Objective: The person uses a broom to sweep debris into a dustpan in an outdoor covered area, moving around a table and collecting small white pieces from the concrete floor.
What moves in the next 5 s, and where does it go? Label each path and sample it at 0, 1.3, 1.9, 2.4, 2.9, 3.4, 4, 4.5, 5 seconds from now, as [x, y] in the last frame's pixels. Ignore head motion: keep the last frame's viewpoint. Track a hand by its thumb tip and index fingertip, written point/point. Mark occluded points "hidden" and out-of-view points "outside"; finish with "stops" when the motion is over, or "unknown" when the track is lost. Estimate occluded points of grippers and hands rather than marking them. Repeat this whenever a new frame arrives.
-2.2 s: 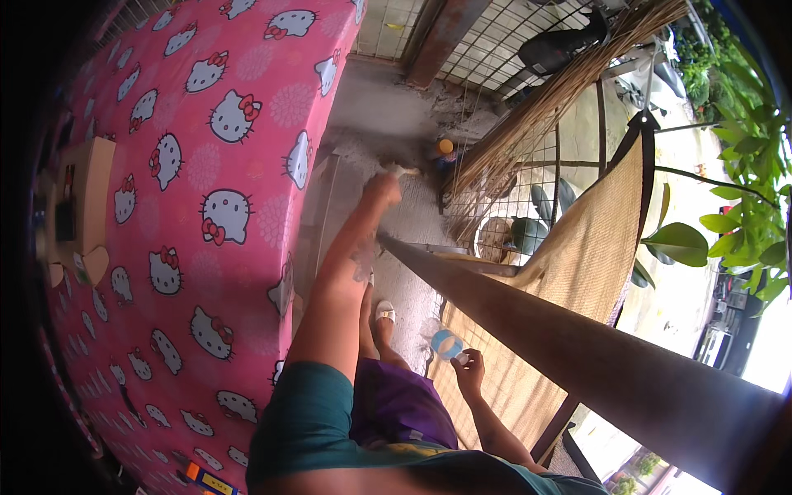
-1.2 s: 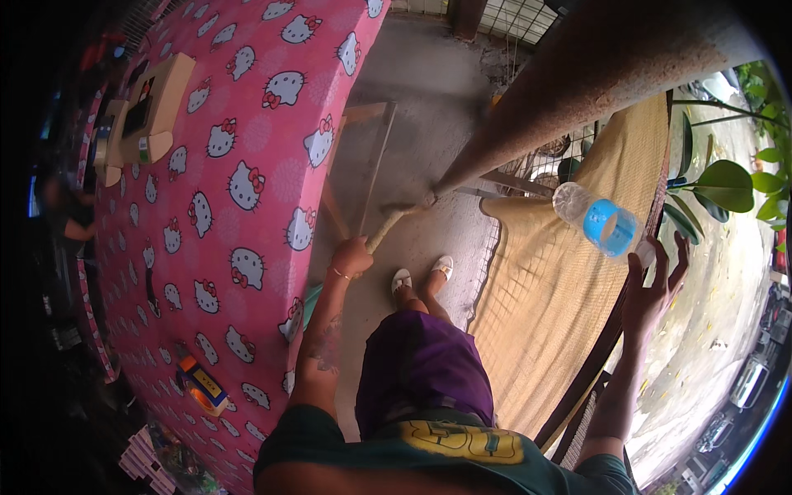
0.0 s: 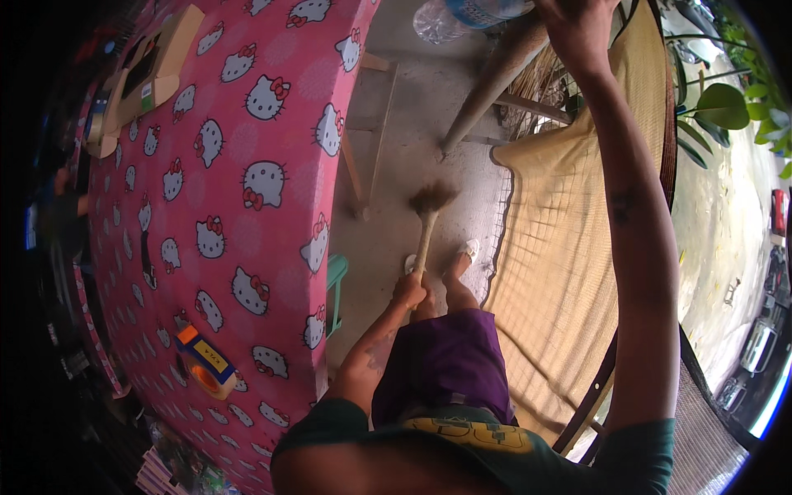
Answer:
short worn broom with pale handle: [426, 235] [455, 264] [450, 282] [426, 160] [406, 191] [408, 165] [395, 182] [400, 291] [385, 293]
clear plastic bottle with blue label: [470, 11] [457, 18] [464, 12] outside outside [478, 26] [483, 45] [497, 45] [450, 141]
left hand: [418, 286]/[417, 272] [431, 291]/[436, 284] [426, 313]/[429, 293] [420, 194]/[416, 191] [407, 251]/[403, 242] [412, 194]/[418, 197] [415, 211]/[414, 210] [429, 274]/[420, 278] [404, 294]/[408, 296]
right hand: outside outside outside outside outside [533, 13]/[559, 6] [540, 18]/[554, 12] [546, 20]/[557, 15] [454, 144]/[458, 110]

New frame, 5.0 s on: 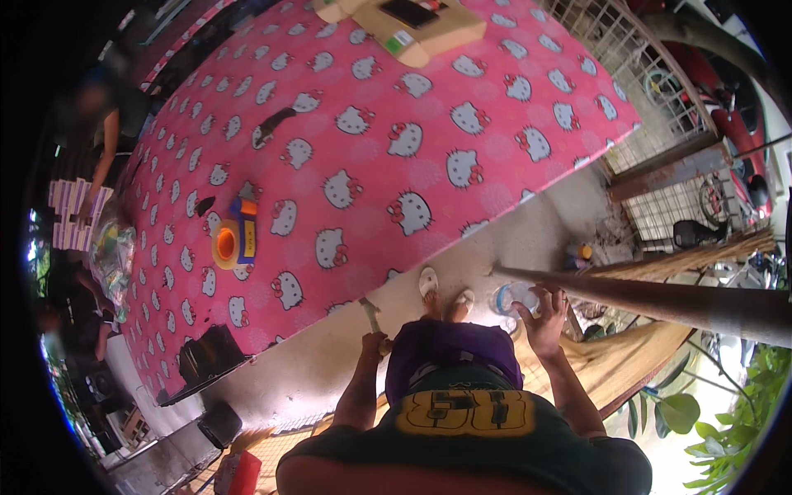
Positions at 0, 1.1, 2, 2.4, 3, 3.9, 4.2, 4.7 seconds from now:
short worn broom with pale handle: [372, 317] [379, 345] [402, 321] [333, 375] [358, 333] [343, 380] [376, 387] [432, 361]
clear plastic bottle with blue label: [515, 301] [420, 287] [364, 352] [332, 341] [341, 332] [342, 334] [348, 334] [356, 335]
left hand: [383, 330]/[383, 334] [395, 329]/[387, 333] [422, 337]/[418, 333] [361, 374]/[358, 373] [370, 348]/[368, 343] [367, 386]/[366, 383] [432, 374]/[422, 384] [425, 346]/[427, 348]
right hand: [515, 304]/[535, 292] [437, 294]/[422, 290] [372, 335]/[355, 336] [351, 326]/[336, 333] [354, 320]/[338, 319] [354, 320]/[338, 321] [358, 322]/[344, 323] [362, 321]/[349, 322]

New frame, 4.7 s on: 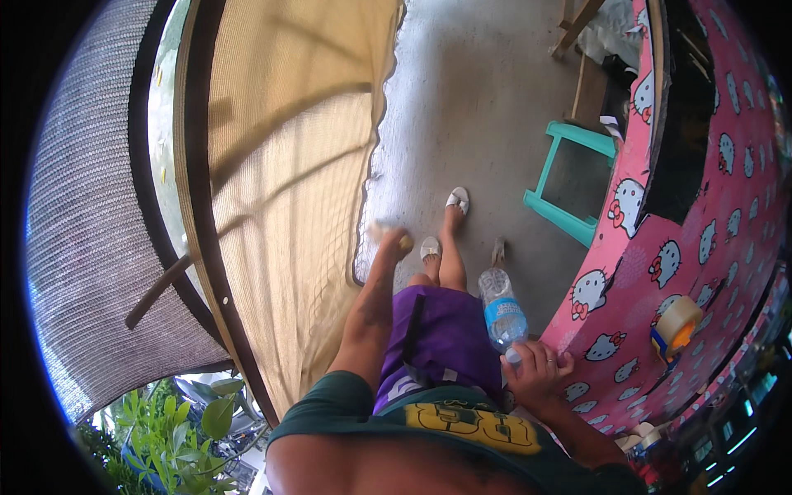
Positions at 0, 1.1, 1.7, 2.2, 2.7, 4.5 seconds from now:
short worn broom with pale handle: [386, 234] [394, 211] [378, 285] [438, 123] [358, 292] [440, 276]
left hand: [408, 243]/[405, 241] [411, 227]/[411, 218] [380, 289]/[382, 286] [422, 190]/[424, 181] [363, 334]/[351, 337] [399, 302]/[406, 295]

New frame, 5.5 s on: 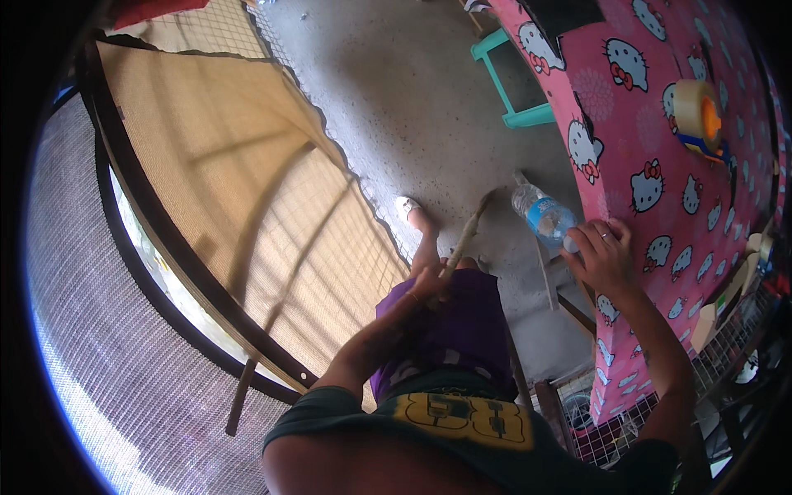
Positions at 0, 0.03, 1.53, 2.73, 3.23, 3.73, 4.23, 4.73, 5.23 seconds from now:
short worn broom with pale handle: [462, 244] [459, 243] [403, 79] [393, 6] [434, 9] outside [417, 15] [442, 68] [397, 38]
clear plastic bottle with blue label: [546, 215] [551, 217] [549, 211] [549, 215] [557, 214] [553, 222] [547, 217] [464, 90] [476, 12]
left hand: [452, 276]/[447, 263] [442, 270]/[439, 258] [407, 114]/[400, 98] [386, 20]/[381, 22] [441, 11]/[440, 11] outside/[446, 1] [411, 27]/[411, 26] [442, 80]/[438, 82] [411, 77]/[400, 75]
right hand: [572, 253]/[580, 236] [571, 252]/[579, 235] [573, 251]/[581, 235] [581, 269]/[581, 258] [585, 268]/[585, 256] [583, 275]/[586, 260] [564, 276]/[576, 255] [505, 135]/[516, 119] [504, 29]/[517, 32]

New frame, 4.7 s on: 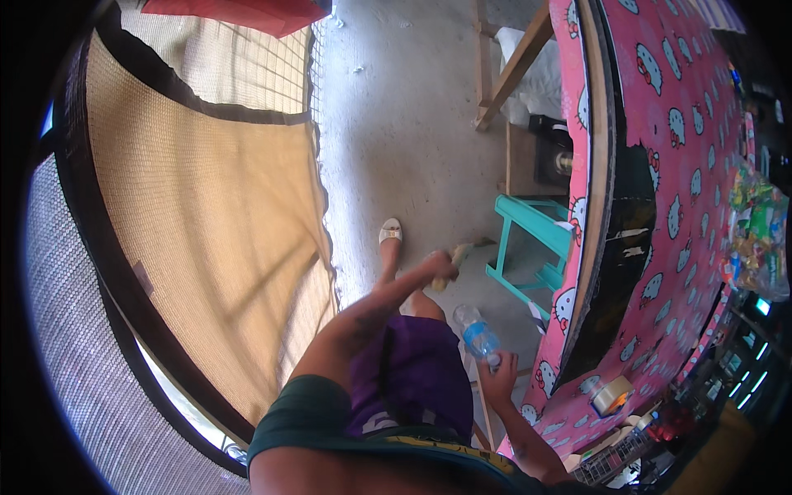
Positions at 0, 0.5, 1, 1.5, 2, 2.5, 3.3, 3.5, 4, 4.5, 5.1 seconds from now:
short worn broom with pale handle: [459, 256] [439, 217] [413, 219] [458, 228] [421, 86] [442, 183] [452, 209] [452, 115] [441, 221] [383, 107] [352, 283]
clear plastic bottle with blue label: [478, 335] [514, 198] [538, 167] [541, 149] stops
left hand: [455, 273]/[449, 266] [439, 290]/[426, 267] [431, 302]/[412, 277] [450, 254]/[447, 253] [422, 132]/[414, 124] [422, 204]/[423, 199] [437, 225]/[441, 214] [438, 130]/[442, 120] [421, 284]/[410, 263] [362, 134]/[364, 122] [356, 342]/[352, 330]
right hand: [486, 362]/[499, 353] [525, 212]/[532, 218] [550, 172]/[558, 180] [468, 148]/[478, 147] outside [568, 7]/outside outside outside [562, 4]/outside [558, 6]/outside [558, 12]/outside

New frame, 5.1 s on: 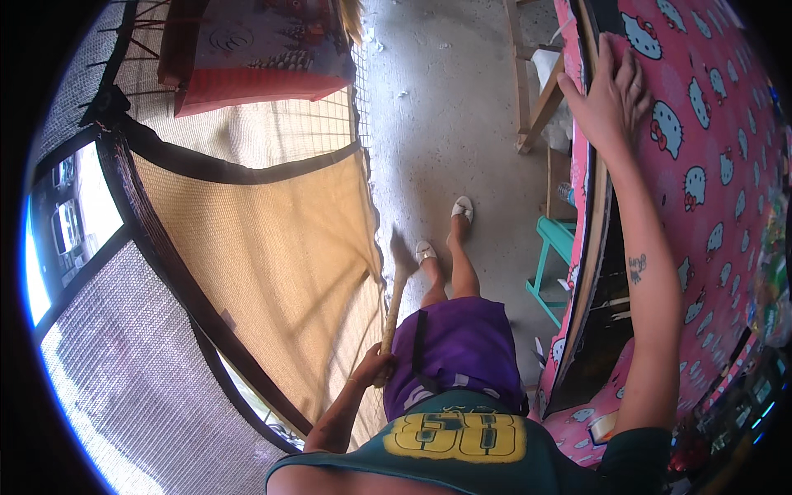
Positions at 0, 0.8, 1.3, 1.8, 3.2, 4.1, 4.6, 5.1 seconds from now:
short worn broom with pale handle: [395, 303] [410, 144] [411, 133] [391, 187] [453, 19] [373, 16] [396, 21] [412, 72]
left hand: [394, 354]/[392, 342] [420, 195]/[418, 192] [447, 141]/[444, 130] [402, 211]/[400, 211] [452, 48]/[451, 49] [391, 32]/[390, 36] [422, 42]/[420, 39] [442, 93]/[442, 82]
right hand: [570, 71]/[607, 36] [565, 73]/[606, 35] [566, 82]/[603, 39] [570, 89]/[606, 47] outside outside outside outside

